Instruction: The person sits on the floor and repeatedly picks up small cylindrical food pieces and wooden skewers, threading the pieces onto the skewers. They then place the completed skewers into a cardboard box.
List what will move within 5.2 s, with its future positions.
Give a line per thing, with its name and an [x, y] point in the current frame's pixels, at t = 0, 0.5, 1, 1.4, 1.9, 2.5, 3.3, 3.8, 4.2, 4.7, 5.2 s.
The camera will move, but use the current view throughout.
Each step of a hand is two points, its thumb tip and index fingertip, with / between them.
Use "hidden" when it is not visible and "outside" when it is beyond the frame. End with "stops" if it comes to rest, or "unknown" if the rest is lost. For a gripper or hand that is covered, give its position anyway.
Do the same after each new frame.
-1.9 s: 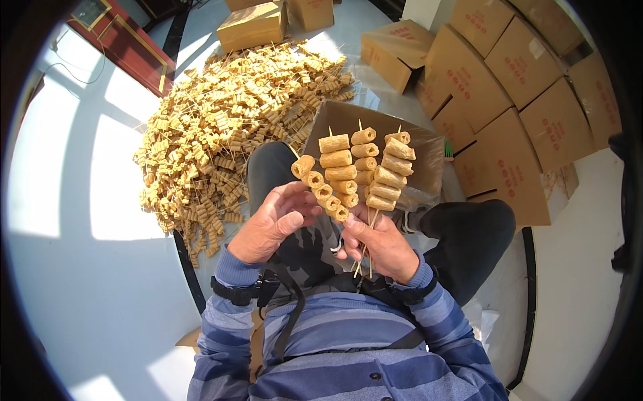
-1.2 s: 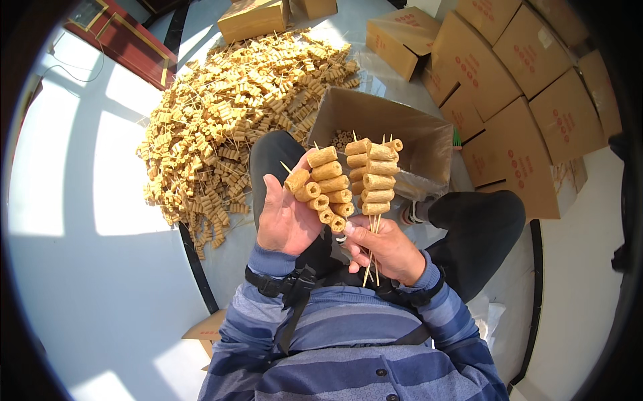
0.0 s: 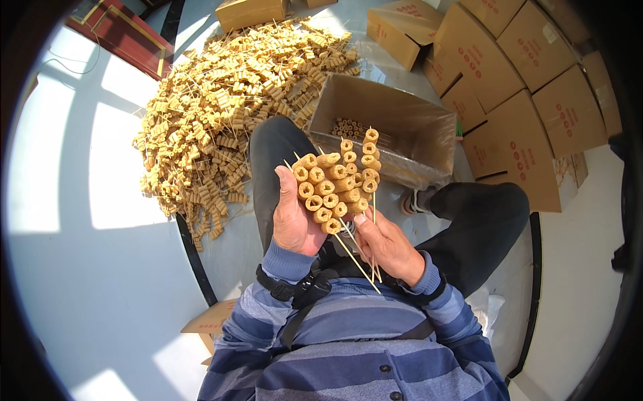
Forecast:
bunch of food skewers: [337, 182] [334, 188] [329, 192] [328, 198] [324, 193] [327, 187] [365, 156] [387, 126] [396, 146] [390, 133] [390, 167]
open plastic-lined cardboard box: [384, 130] [384, 130] [384, 130] [384, 130] [384, 130] [384, 130] [384, 130] [384, 130] [384, 130] [380, 132] [373, 144]
left hand: [273, 170]/[331, 158] [276, 177]/[327, 163] [268, 178]/[328, 164] [276, 179]/[337, 168] [255, 178]/[328, 157] [269, 164]/[341, 152] [375, 160]/[366, 139] [381, 142]/[388, 106] [391, 157]/[399, 130] [385, 142]/[390, 114] [382, 172]/[392, 153]
right hand: [358, 216]/[350, 222] [355, 221]/[343, 232] [359, 226]/[341, 234] [356, 235]/[345, 250] [378, 224]/[363, 253] [369, 224]/[356, 214] [359, 189]/[382, 148] [492, 215]/[492, 198] [480, 194]/[485, 188] [434, 171]/[438, 169] [430, 194]/[435, 190]

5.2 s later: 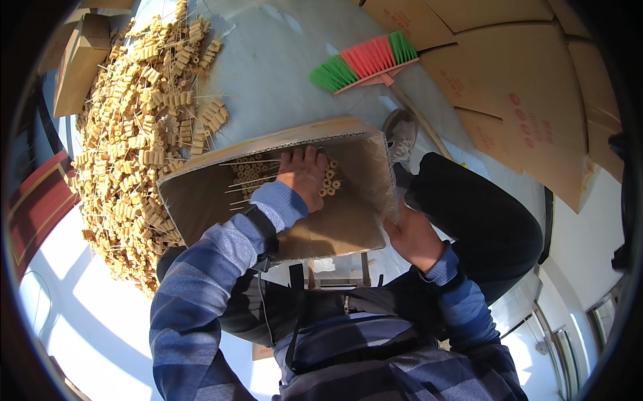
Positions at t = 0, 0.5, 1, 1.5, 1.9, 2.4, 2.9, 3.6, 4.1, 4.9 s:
bunch of food skewers: [323, 176] [340, 182] [340, 184] [340, 186] [329, 174] stops
open plastic-lined cardboard box: [281, 190] [278, 193] [277, 190] [275, 190] [271, 200] [268, 212] stops
left hand: [315, 200]/[317, 159] [331, 185]/[331, 165] [338, 180]/[335, 166] [342, 177]/[338, 166] [324, 180]/[319, 158] [275, 393]/[275, 372] [297, 396]/[295, 381] [305, 390]/[295, 369] [251, 386]/[243, 375] outside
right hand: [385, 223]/[393, 199] [374, 234]/[381, 206] [369, 235]/[380, 206] [365, 235]/[375, 211] [364, 220]/[376, 203] [396, 312]/[405, 273] [422, 342]/[416, 320] [447, 333]/[433, 328] [454, 321]/[443, 318] [452, 318]/[442, 313]

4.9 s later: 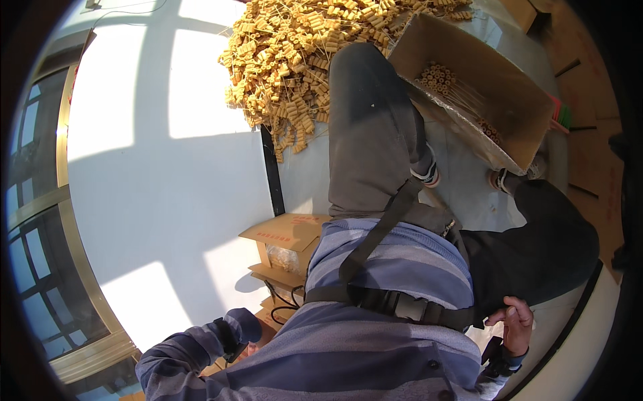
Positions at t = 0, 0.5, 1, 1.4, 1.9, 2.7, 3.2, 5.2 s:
open plastic-lined cardboard box: [470, 92] [470, 92] [470, 92] [470, 92] [476, 87] [491, 104] [491, 106] [485, 88]
left hand: [276, 359]/[270, 354] [247, 196]/[255, 168] unknown
right hand: [511, 309]/[505, 299] [505, 318]/[506, 298] [524, 201]/[522, 177] [574, 143]/[570, 127] [539, 135]/[548, 142] [568, 163]/[574, 155] [566, 162]/[570, 153] [441, 50]/[413, 62]

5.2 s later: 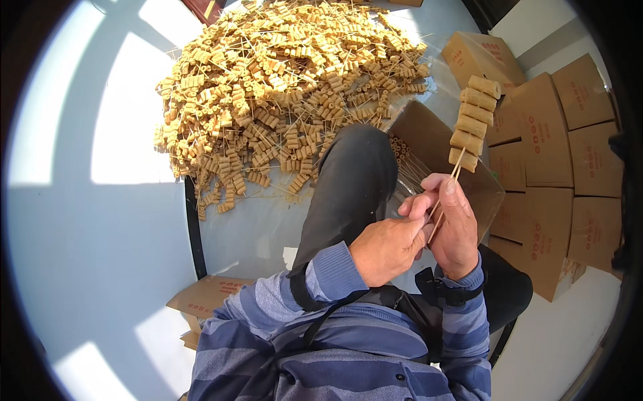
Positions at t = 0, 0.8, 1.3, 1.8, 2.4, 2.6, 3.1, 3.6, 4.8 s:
bunch of food skewers: hidden hidden hidden [293, 104] [291, 100] [292, 99] [271, 105] [452, 163] [442, 209]
skewer of tube-shaped food pieces: [474, 124] [457, 139] [439, 145] [443, 153] [449, 168] [440, 167] [499, 179] [477, 198] [478, 226]
left hand: [422, 229]/[418, 232] [267, 142]/[265, 146] [292, 129]/[298, 133] [302, 140]/[307, 144] [300, 145]/[303, 142] [297, 135]/[303, 137] [268, 140]/[277, 143] [419, 250]/[415, 263] [427, 193]/[445, 170]
right hand: [456, 180]/[421, 178] [457, 180]/[436, 188] [442, 182]/[423, 193] [444, 195]/[423, 202] [444, 211]/[424, 217] [438, 208]/[419, 215] [476, 205]/[459, 199] [447, 237]/[423, 225] [436, 265]/[423, 255]

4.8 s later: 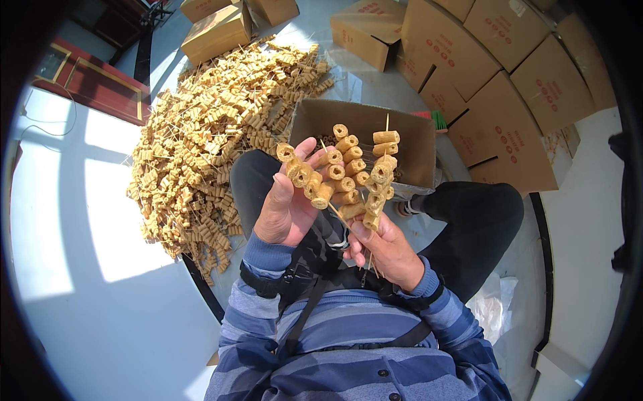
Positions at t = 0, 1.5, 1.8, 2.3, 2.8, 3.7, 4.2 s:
bunch of food skewers: [323, 172] [334, 177] [330, 177] [325, 177] [308, 182] [278, 182] [301, 188]
skewer of tube-shaped food pieces: [384, 165] [398, 160] [385, 160] [372, 164] [363, 171] [369, 180] [383, 137]
left hand: [271, 168]/[313, 141] [292, 172]/[320, 163] [297, 173]/[329, 157] [293, 175]/[327, 158] [265, 172]/[299, 159] [242, 167]/[271, 160] [284, 176]/[285, 150]
right hand: [358, 222]/[347, 220] [368, 208]/[356, 209] [358, 213]/[351, 217] [352, 219]/[343, 222] [351, 226]/[339, 221] [363, 229]/[355, 237] [353, 211]/[365, 203]

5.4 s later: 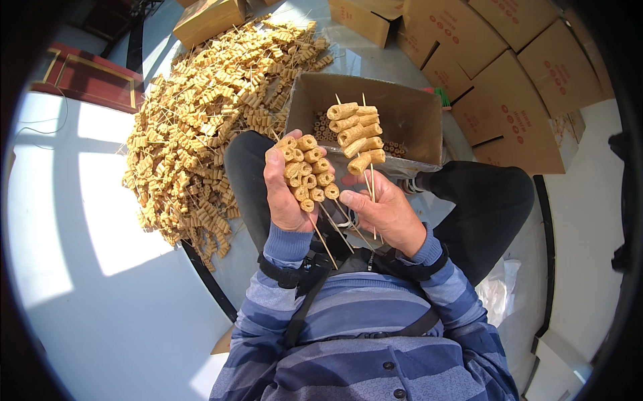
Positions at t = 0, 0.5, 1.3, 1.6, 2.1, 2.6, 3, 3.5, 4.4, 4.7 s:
bunch of food skewers: [305, 172] [303, 169] [319, 170] [303, 164] [245, 154] [230, 171] [234, 166] [236, 163] stops
skewer of tube-shaped food pieces: [366, 136] [381, 126] [367, 140] [357, 131] [391, 205] [368, 207] [366, 204] [362, 202] hidden hidden
left hand: [268, 150]/[300, 135] [260, 151]/[307, 134] [272, 155]/[323, 137] [254, 154]/[308, 131] [195, 149]/[252, 116] [189, 165]/[237, 136] [191, 162]/[243, 132] [193, 161]/[245, 131] [193, 159]/[246, 132] [197, 155]/[247, 132]
right hand: [345, 195]/[343, 187] [369, 175]/[357, 182] [351, 190]/[347, 191] [371, 177]/[366, 186] [399, 227]/[406, 237] [372, 223]/[379, 233] [363, 211]/[369, 225] [358, 200]/[363, 215] [357, 199]/[362, 212] [362, 202]/[362, 214]

